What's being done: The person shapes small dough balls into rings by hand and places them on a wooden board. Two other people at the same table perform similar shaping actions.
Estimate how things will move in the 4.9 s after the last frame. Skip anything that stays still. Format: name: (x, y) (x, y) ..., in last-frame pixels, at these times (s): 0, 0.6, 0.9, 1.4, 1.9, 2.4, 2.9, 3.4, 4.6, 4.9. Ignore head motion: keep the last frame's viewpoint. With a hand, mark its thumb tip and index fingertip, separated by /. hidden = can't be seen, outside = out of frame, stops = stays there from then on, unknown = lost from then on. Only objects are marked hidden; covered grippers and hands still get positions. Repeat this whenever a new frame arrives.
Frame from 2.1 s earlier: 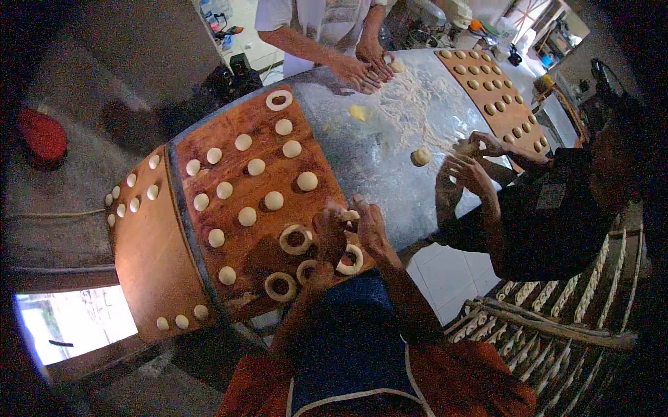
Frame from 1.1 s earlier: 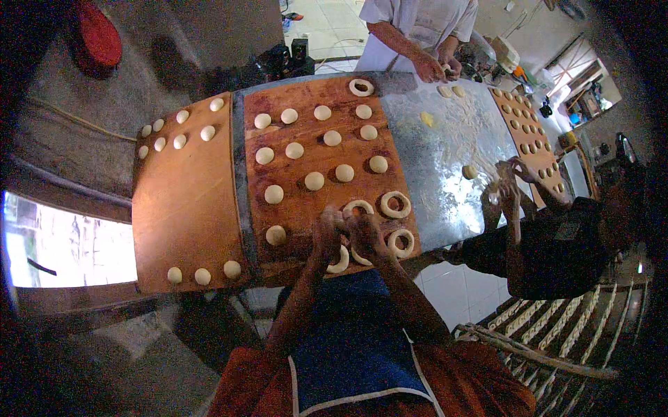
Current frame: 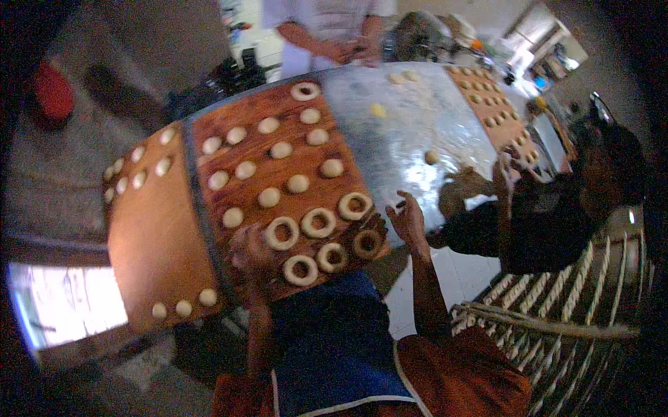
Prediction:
dough piece shaped into a ring: (246, 250) (327, 209) (423, 147) (416, 143) stops
dough piece shaped into a ring: (431, 157) (431, 162) (441, 163) (430, 157) (398, 177) (353, 203) (317, 217) (292, 244) (260, 282) (256, 282)
left hand: (266, 236)/(257, 231) (332, 213)/(321, 200) (421, 151)/(417, 139) (417, 161)/(414, 163) (380, 186)/(379, 173) (346, 192)/(343, 181) (305, 216)/(303, 206) (288, 236)/(286, 226) (258, 278)/(248, 272) (249, 276)/(241, 273)
right hand: (387, 208)/(399, 192) (428, 160)/(437, 156) (435, 167)/(442, 164) (416, 168)/(424, 163) (403, 167)/(393, 157) (358, 182)/(358, 181) (316, 220)/(318, 207) (299, 235)/(297, 236) (328, 270)/(330, 241) (399, 188)/(406, 175)

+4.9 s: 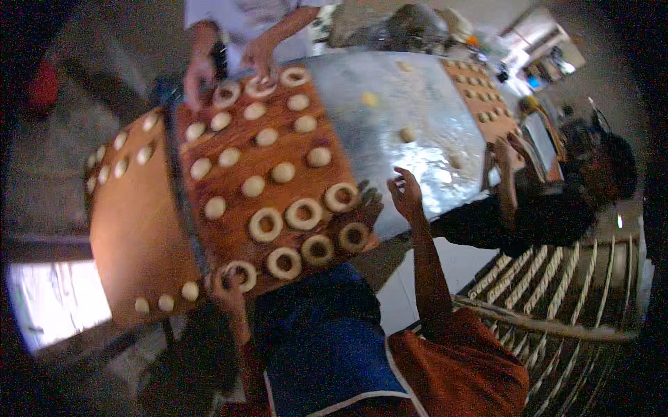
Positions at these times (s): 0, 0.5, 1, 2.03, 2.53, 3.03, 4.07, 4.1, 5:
dough piece shaped into a ring: (407, 134) (401, 147) (400, 169) (340, 195) (310, 211) (282, 226) (221, 244) stops
left hand: (232, 270)/(223, 266) (247, 264)/(234, 260) (390, 178)/(382, 173) (337, 202)/(331, 191) (308, 207)/(301, 197) (282, 220)/(270, 209) (209, 237)/(208, 236) (208, 237)/(205, 236) (288, 185)/(277, 177)
right hand: (388, 180)/(395, 166) (400, 148)/(408, 146) (394, 180)/(396, 168) (347, 191)/(339, 185) (323, 205)/(317, 195) (278, 224)/(279, 218) (233, 235)/(232, 211) (235, 231)/(234, 205) (313, 172)/(313, 163)

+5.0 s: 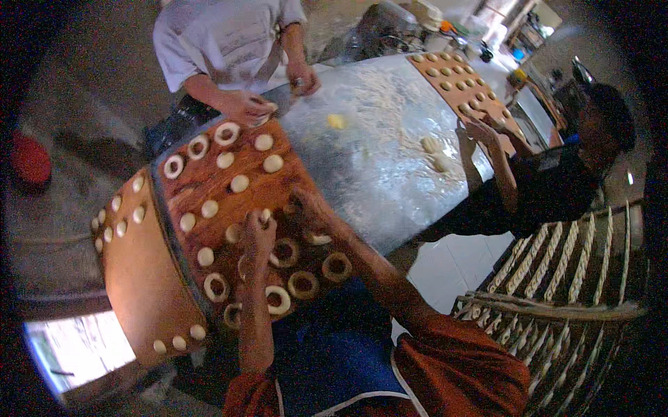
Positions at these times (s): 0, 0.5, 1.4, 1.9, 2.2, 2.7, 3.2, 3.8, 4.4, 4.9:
dough piece shaped into a ring: (295, 198) (434, 187) (389, 173) stops
dough piece shaped into a ring: (265, 216) (393, 173) (353, 203) (302, 234) (287, 246) (280, 261) (292, 258) (303, 240) (296, 187) (295, 196)
left hand: (272, 222)/(261, 216) (392, 177)/(386, 165) (352, 202)/(349, 201) (303, 238)/(291, 224) (272, 248)/(281, 231) (270, 251)/(277, 239) (292, 245)/(291, 236) (303, 227)/(302, 220) (278, 189)/(274, 190) (289, 191)/(276, 189)
right hand: (291, 207)/(291, 198) (433, 185)/(442, 180) (355, 207)/(361, 190) (313, 221)/(312, 218) (298, 234)/(295, 230) (283, 254)/(284, 242) (287, 250)/(287, 243) (309, 234)/(313, 235) (295, 198)/(299, 186) (392, 182)/(398, 165)

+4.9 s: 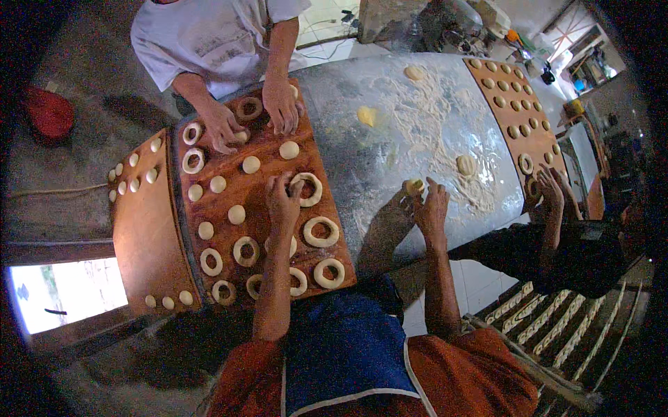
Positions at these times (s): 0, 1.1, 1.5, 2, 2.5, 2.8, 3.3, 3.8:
dough piece shaped into a ring: (413, 188) (428, 198) (366, 221) (340, 240) (343, 225) (335, 230) (312, 240) (286, 246)
left hand: (301, 182)/(289, 177) (383, 224)/(381, 214) (364, 221)/(360, 214) (344, 246)/(351, 216) (343, 224)/(339, 208) (332, 226)/(331, 213) (312, 225)/(314, 217) (289, 236)/(292, 230)
right hand: (415, 194)/(427, 178) (429, 196)/(434, 191) (367, 224)/(379, 211) (374, 211)/(350, 209) (363, 205)/(351, 211) (349, 210)/(338, 227) (316, 242)/(318, 224) (292, 253)/(284, 233)

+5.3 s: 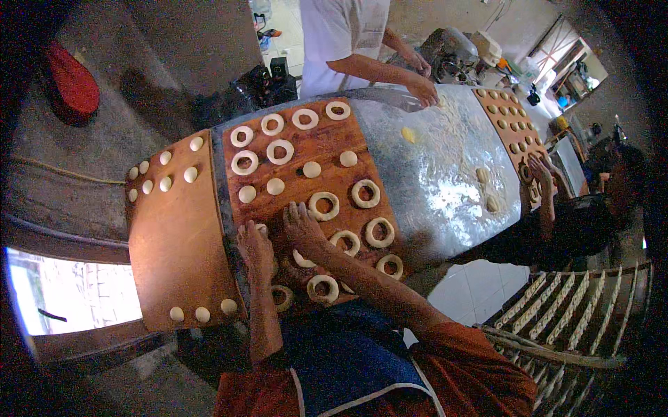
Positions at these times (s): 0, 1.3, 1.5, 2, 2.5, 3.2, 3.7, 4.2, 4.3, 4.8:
dough piece shaped into a ring: (295, 214) (465, 177) (461, 176) (447, 174) stops
dough piece shaped into a ring: (260, 229) (447, 172) (460, 176) (426, 192) (388, 212) (353, 239) (331, 246) (315, 245) (312, 247) (298, 216)
left hand: (260, 230)/(249, 219) (447, 180)/(441, 169) (455, 183)/(445, 175) (411, 186)/(408, 182) (364, 204)/(365, 197) (335, 225)/(339, 218) (313, 235)/(319, 228) (305, 235)/(311, 232) (297, 233)/(302, 231) (290, 209)/(279, 204)
right hand: (290, 224)/(287, 207) (461, 176)/(463, 169) (457, 184)/(461, 175) (419, 207)/(421, 181) (397, 191)/(384, 200) (362, 237)/(360, 224) (337, 240)/(335, 235) (330, 243)/(325, 234) (322, 235)/(319, 227) (338, 236)/(345, 210)

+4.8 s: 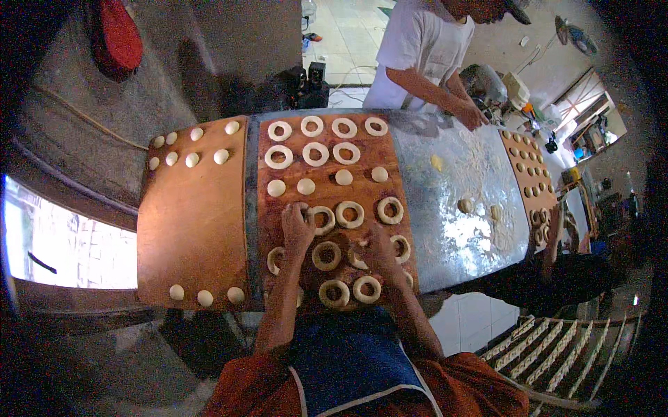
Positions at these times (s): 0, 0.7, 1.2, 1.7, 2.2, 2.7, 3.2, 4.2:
dough piece shaped into a ring: (464, 205) (456, 208) (454, 221) (443, 230) (414, 233) (386, 244) (356, 252) (317, 252)
left hand: (313, 212)/(302, 205) (334, 213)/(322, 211) (447, 222)/(439, 218) (430, 226)/(423, 215) (410, 231)/(406, 220) (372, 226)/(380, 227) (347, 233)/(351, 236) (302, 242)/(309, 243)
right hand: (355, 247)/(366, 222) (459, 208)/(465, 205) (444, 229)/(456, 216) (440, 237)/(439, 215) (416, 218)/(408, 236) (394, 226)/(391, 236) (365, 251)/(366, 238) (324, 240)/(321, 246)

